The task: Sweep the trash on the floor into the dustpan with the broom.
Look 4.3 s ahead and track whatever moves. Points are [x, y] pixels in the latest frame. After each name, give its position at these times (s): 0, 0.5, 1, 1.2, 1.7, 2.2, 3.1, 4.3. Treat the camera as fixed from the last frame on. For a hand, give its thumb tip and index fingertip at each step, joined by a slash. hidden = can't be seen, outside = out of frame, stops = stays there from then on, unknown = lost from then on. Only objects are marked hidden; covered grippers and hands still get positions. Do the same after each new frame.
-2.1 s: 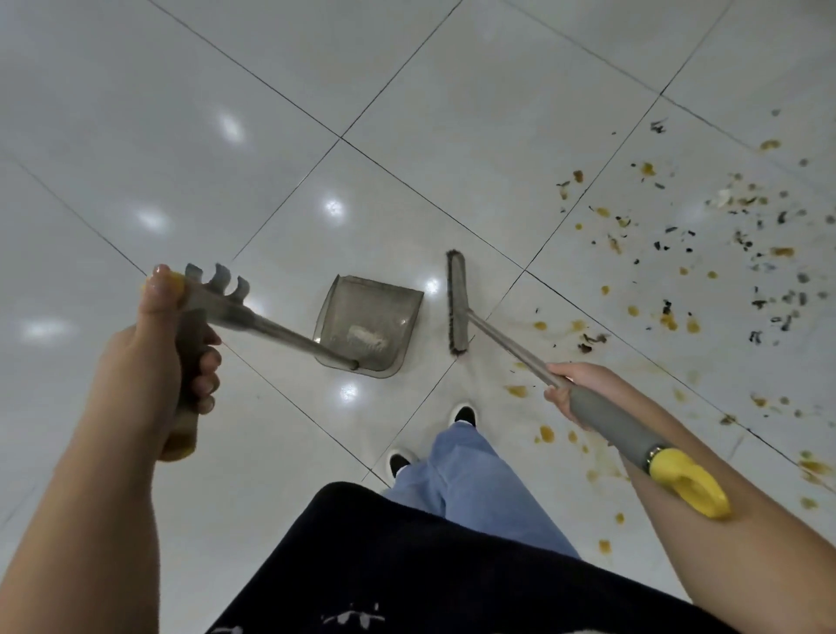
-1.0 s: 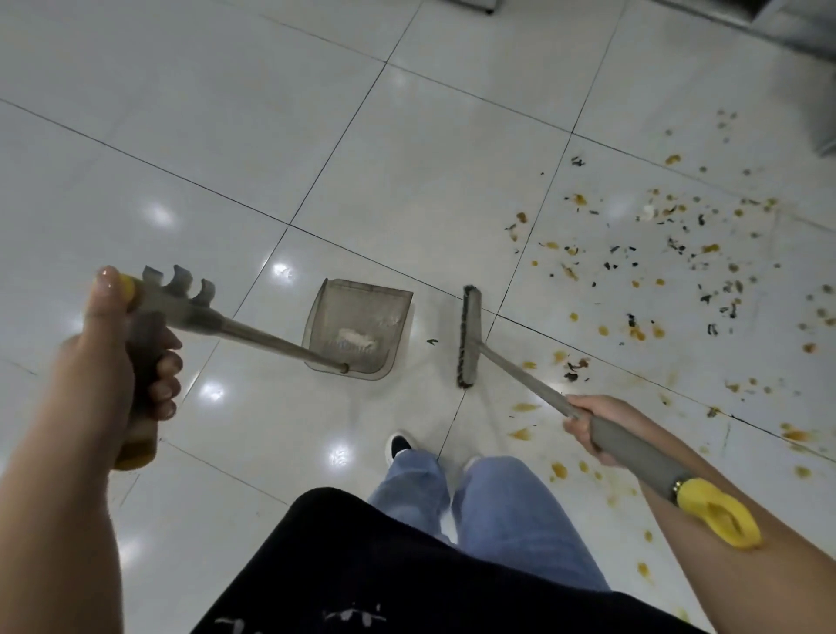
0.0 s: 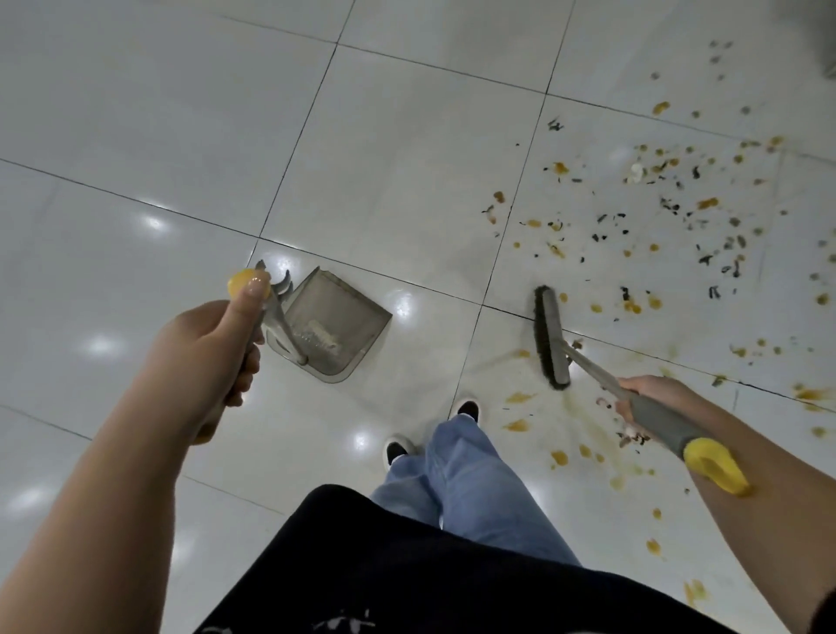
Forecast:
gray broom with yellow handle tip: [604, 378] [630, 356] [706, 394] [716, 383] [609, 195] [542, 128] [708, 174] outside
translucent gray long-handled dustpan: [327, 327] [500, 271] [676, 239] [687, 213] outside outside outside outside
bunch of dark trash scraps: [660, 222] [660, 222] [660, 222] [660, 222] [660, 222] [660, 222] [781, 82] outside
left hand: [254, 277]/[258, 344] [400, 159]/[376, 252] [601, 50]/[533, 173] [615, 6]/[537, 139] outside outside outside outside
right hand: [616, 379]/[607, 388] [645, 360]/[646, 371] [717, 402]/[716, 411] [726, 394]/[737, 396] [620, 205]/[622, 216] [546, 135]/[552, 136] [711, 194]/[720, 189] outside

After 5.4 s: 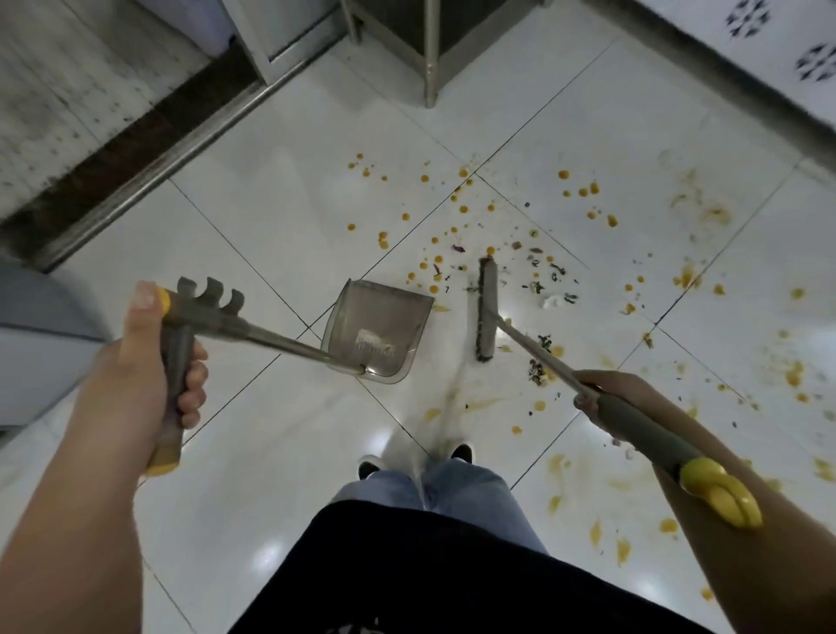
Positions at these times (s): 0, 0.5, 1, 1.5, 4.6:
gray broom with yellow handle tip: [555, 365] [414, 238] [448, 229] [569, 263] [634, 192]
translucent gray long-handled dustpan: [374, 333] [267, 170] [263, 71] [417, 54] outside
bunch of dark trash scraps: [538, 301] [477, 220] [462, 166] [558, 231] [618, 186]
left hand: [137, 280]/[198, 352] [90, 116]/[134, 203] outside/[192, 86] outside/[308, 18] outside
right hand: [574, 379]/[578, 386] [424, 249]/[427, 252] [463, 234]/[454, 240] [574, 274]/[567, 285] [646, 195]/[633, 201]

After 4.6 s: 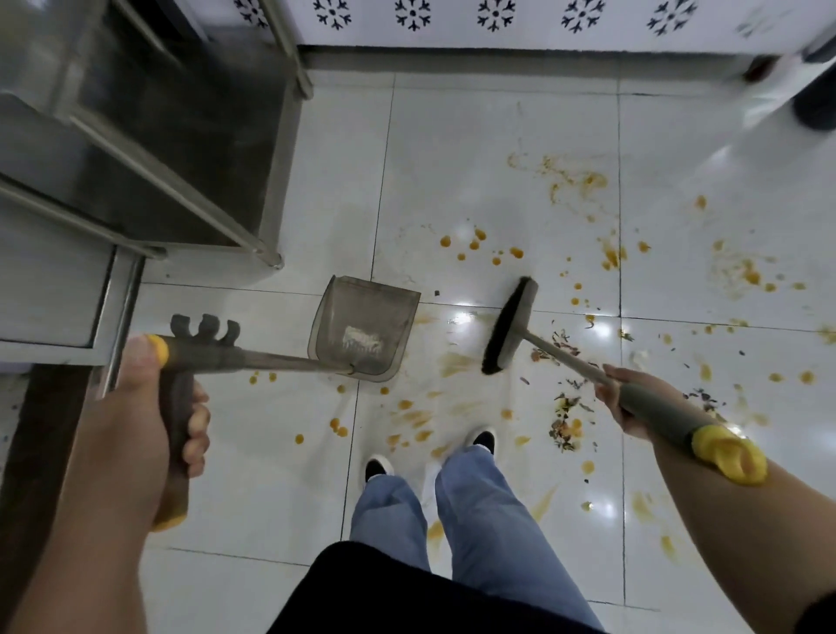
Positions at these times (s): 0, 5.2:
gray broom with yellow handle tip: [583, 367] outside
translucent gray long-handled dustpan: [361, 332] outside
bunch of dark trash scraps: [575, 399] [679, 409]
left hand: [117, 337]/[192, 397] outside
right hand: [596, 366]/[590, 381] outside

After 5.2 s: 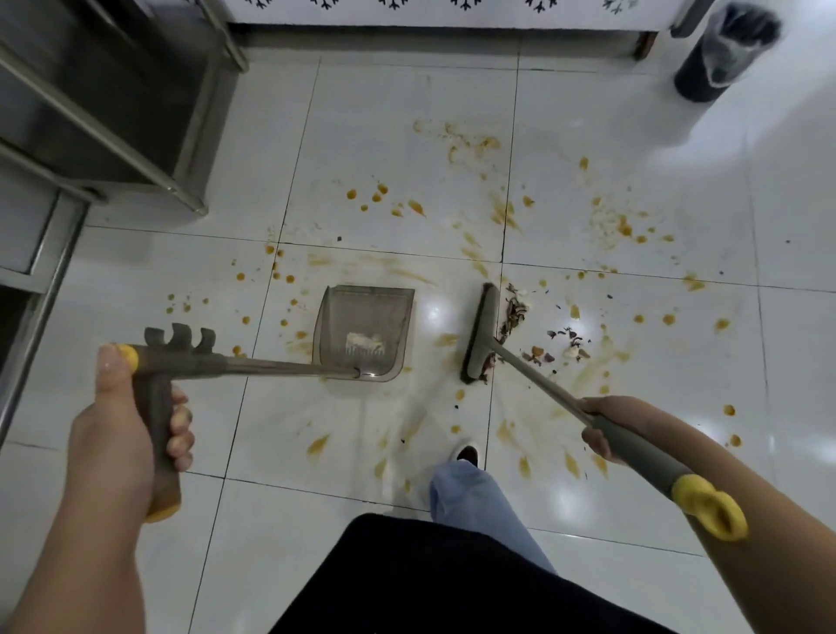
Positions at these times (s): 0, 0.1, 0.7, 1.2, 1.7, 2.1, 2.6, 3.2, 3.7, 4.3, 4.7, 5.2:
gray broom with yellow handle tip: [555, 391] [540, 406] [442, 536] [537, 488] [455, 593] outside outside [488, 536] [534, 484] [658, 407] [626, 369] [571, 290]
translucent gray long-handled dustpan: [361, 336] [359, 349] [220, 536] [239, 577] outside outside outside outside outside [450, 455] [444, 317] [453, 228]
bunch of dark trash scraps: [529, 333] [516, 340] [516, 340] [521, 339] [505, 339] [505, 339] [505, 339] [505, 339] [505, 339] [557, 346] [561, 337] [562, 347]
left hand: [105, 353]/[166, 398] [104, 371]/[167, 415] outside outside outside outside outside outside outside [318, 524]/[358, 548] [320, 339]/[355, 380] [333, 230]/[370, 285]
right hand: [576, 408]/[581, 429] [562, 418]/[565, 443] [465, 540]/[470, 566] [562, 501]/[578, 517] [480, 578]/[484, 589] outside outside [512, 528]/[516, 542] [555, 476]/[571, 493] [684, 404]/[695, 414] [648, 379]/[657, 392] [586, 294]/[586, 308]

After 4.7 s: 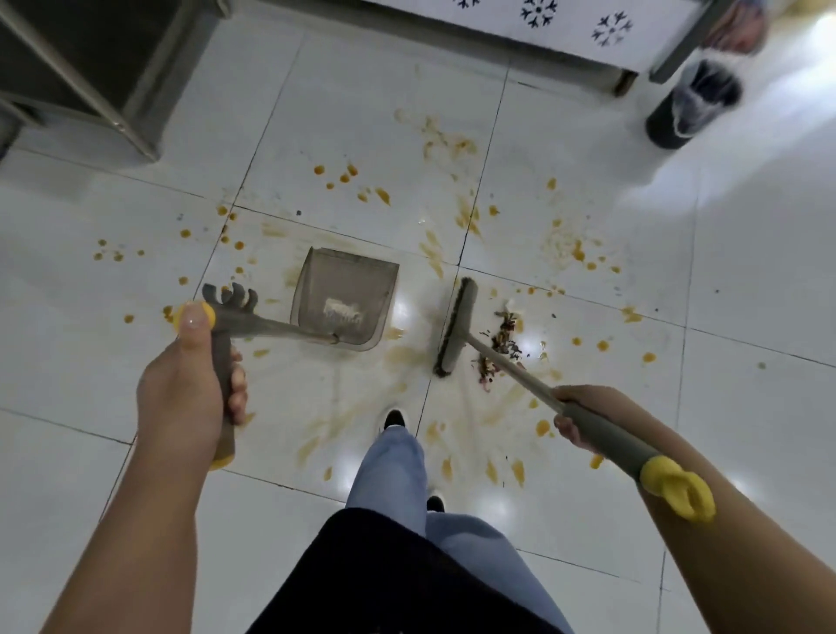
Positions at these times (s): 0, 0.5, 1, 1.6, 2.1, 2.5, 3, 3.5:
gray broom with yellow handle tip: [532, 384] [498, 300] [607, 400] [719, 411] [684, 387] [667, 399] [647, 439] [734, 544]
translucent gray long-handled dustpan: [341, 302] [371, 213] [454, 279] [614, 375] [622, 378] [569, 395] [547, 413] [656, 475]
bunch of dark trash scraps: [502, 348] [503, 358] [503, 358] [503, 358] [503, 358] [503, 358] [502, 363] [510, 372]
left hand: [185, 302]/[233, 353] [232, 190]/[271, 256] [343, 242]/[353, 311] [536, 341]/[504, 386] [482, 382]/[505, 434] [459, 401]/[482, 458] [468, 406]/[455, 457] [573, 437]/[513, 469]
right hand: [550, 396]/[555, 410] [511, 306]/[508, 320] [621, 411]/[616, 428] [721, 426]/[726, 435] [684, 413]/[679, 414] [682, 432]/[674, 427] [666, 455]/[669, 472] [745, 582]/[745, 583]

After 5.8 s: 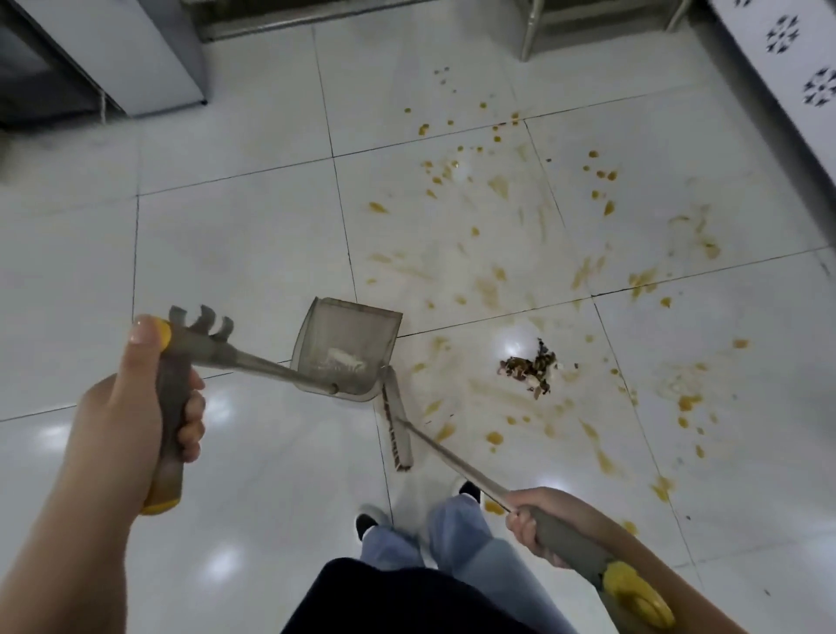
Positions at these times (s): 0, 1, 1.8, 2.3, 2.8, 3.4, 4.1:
gray broom with yellow handle tip: [478, 477] [559, 429] [657, 443] [681, 467] [659, 477] [664, 437] [635, 420]
translucent gray long-handled dustpan: [344, 352] [375, 401] [442, 372] [505, 332] [544, 310] [605, 300] [594, 308]
left hand: [138, 313]/[187, 386] [163, 389]/[213, 443] [323, 311]/[316, 375] [493, 225]/[435, 276] [618, 221]/[532, 269] [670, 210]/[570, 263] [638, 234]/[543, 278]
right hand: [500, 501]/[519, 514] [579, 454]/[581, 452] [686, 467]/[692, 487] [692, 501]/[697, 511] [658, 509]/[662, 517] [656, 461]/[662, 469] [628, 442]/[631, 451]

